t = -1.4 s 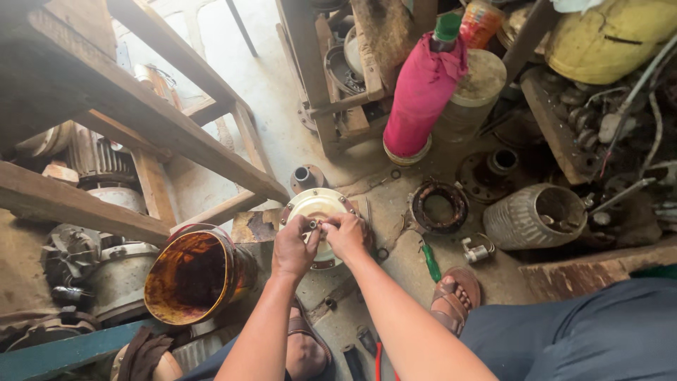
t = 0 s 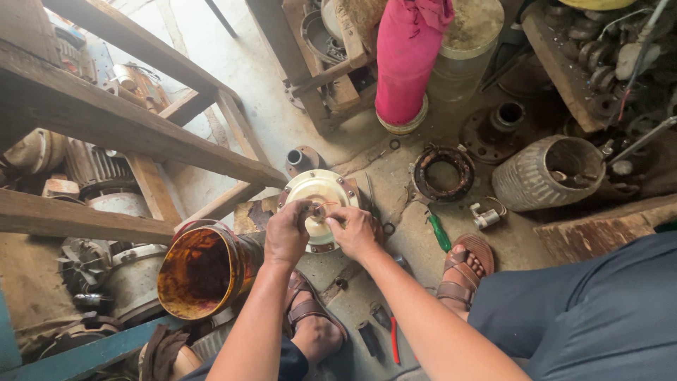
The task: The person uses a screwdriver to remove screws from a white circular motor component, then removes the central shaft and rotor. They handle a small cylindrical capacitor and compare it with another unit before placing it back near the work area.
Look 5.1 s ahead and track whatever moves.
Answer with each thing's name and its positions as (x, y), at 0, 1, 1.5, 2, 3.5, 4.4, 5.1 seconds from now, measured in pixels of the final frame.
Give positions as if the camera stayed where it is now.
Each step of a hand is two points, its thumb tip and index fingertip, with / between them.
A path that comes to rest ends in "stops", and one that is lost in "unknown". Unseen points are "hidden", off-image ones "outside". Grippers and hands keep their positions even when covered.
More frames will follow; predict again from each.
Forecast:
right hand: (323, 217)/(325, 213) (316, 211)/(317, 206) (323, 211)/(325, 205) (313, 210)/(314, 212) (309, 208)/(308, 207) (308, 196)/(301, 201) (303, 188)/(309, 184)

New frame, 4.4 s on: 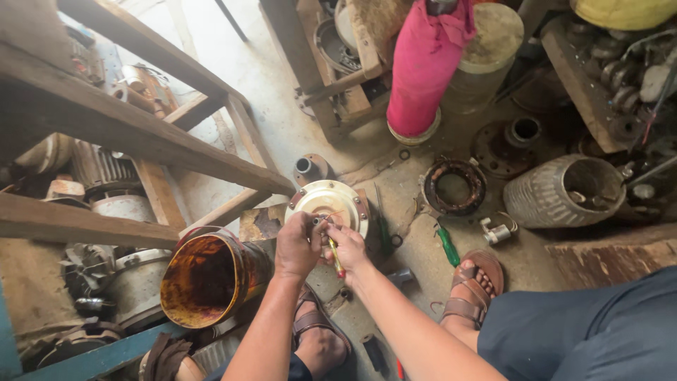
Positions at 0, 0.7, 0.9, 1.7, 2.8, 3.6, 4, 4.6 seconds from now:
white round fan motor: (328, 219) (317, 227) (319, 227) (310, 230) (318, 263) stops
silver capacitor with white terminal block: (496, 233) (496, 233) (496, 233) (496, 233) (455, 211) (330, 252) (324, 261) (372, 227)
yellow-handled screwdriver: (335, 254) hidden hidden (431, 257) stops
left hand: (322, 223)/(315, 217) (328, 220)/(315, 219) (325, 224)/(317, 222) (316, 228)/(315, 226) (332, 222)/(318, 210) (304, 278)/(302, 227) (312, 287)/(305, 233) (356, 301)/(342, 264)
right hand: (319, 208)/(311, 213) (314, 201)/(321, 197) (351, 173)/(357, 170) (295, 227)/(296, 210) (443, 203)/(458, 190) (327, 304)/(313, 246) (332, 314)/(312, 264) (391, 281)/(402, 231)

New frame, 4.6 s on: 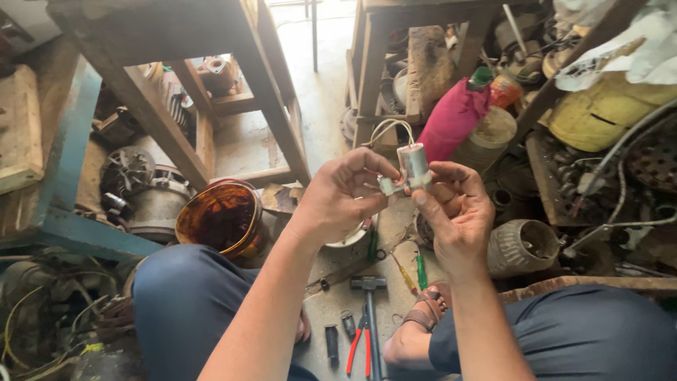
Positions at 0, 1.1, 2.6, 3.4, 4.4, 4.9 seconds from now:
silver capacitor with white terminal block: (413, 169) (387, 180) hidden (332, 155) (380, 198) (373, 190)
dark brown rag: (167, 264) (167, 264) (167, 264) (155, 273) (401, 186) (388, 191)
left hand: (394, 200)/(393, 177) (387, 186)/(386, 173) unknown
right hand: (417, 197)/(433, 169) (411, 186)/(407, 180) outside/(19, 51) (147, 269)/(144, 267) (399, 181)/(395, 162) (390, 189)/(386, 169)

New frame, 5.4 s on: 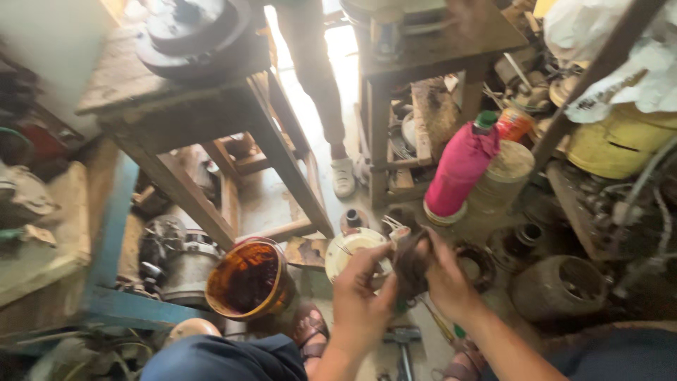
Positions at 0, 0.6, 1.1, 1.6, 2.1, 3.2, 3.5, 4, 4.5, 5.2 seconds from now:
silver capacitor with white terminal block: (399, 237) (383, 227) (393, 239) (405, 270) hidden hidden hidden (371, 250) (387, 242) (389, 235)
dark brown rag: (410, 262) (400, 258) (416, 253) (402, 263) (400, 251) (390, 255) (422, 233) (422, 238) (410, 263) (393, 300)
left hand: (400, 277)/(397, 244) (385, 259)/(382, 237) (391, 261)/(386, 242) (388, 280)/(389, 266) (393, 266)/(388, 257) (374, 248)/(375, 243) (348, 238)/(352, 231) (359, 238)/(365, 226) (376, 252)/(373, 244) (382, 250)/(378, 231)
right hand: (421, 244)/(408, 236) (406, 244)/(397, 235) (432, 251)/(425, 237) (408, 250)/(400, 242) (407, 246)/(394, 239) (392, 248)/(385, 240) (424, 223)/(421, 223) (417, 240)/(417, 227) (390, 263)/(396, 233) (404, 249)/(408, 230)

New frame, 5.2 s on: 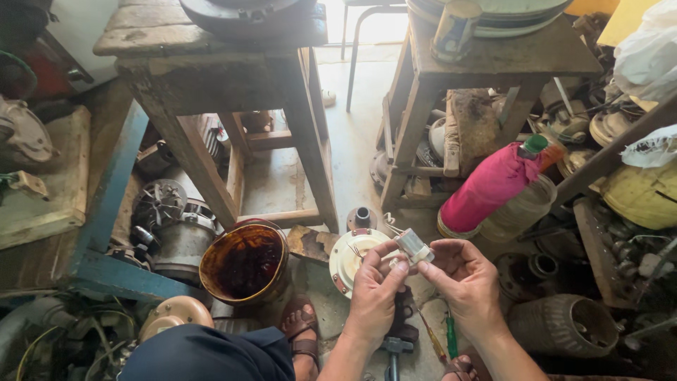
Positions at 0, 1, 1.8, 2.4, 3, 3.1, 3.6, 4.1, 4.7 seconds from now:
silver capacitor with white terminal block: (413, 249) (411, 260) (375, 199) (380, 181) (405, 202) (402, 202) (393, 188) (384, 195) (395, 199)
left hand: (404, 264)/(401, 242) (395, 277)/(399, 242) (362, 218)/(359, 184) (369, 202)/(368, 175) (403, 227)/(400, 203) (403, 226)/(399, 201) (392, 212)/(388, 190) (382, 218)/(378, 195) (391, 220)/(385, 199)
right hand: (427, 267)/(433, 247) (430, 259)/(434, 263) (471, 243)/(472, 251) (462, 327)/(467, 324) (474, 311)/(488, 311) (478, 310)/(490, 315) (484, 316)/(491, 329) (545, 204)/(586, 178) (552, 201)/(566, 179)

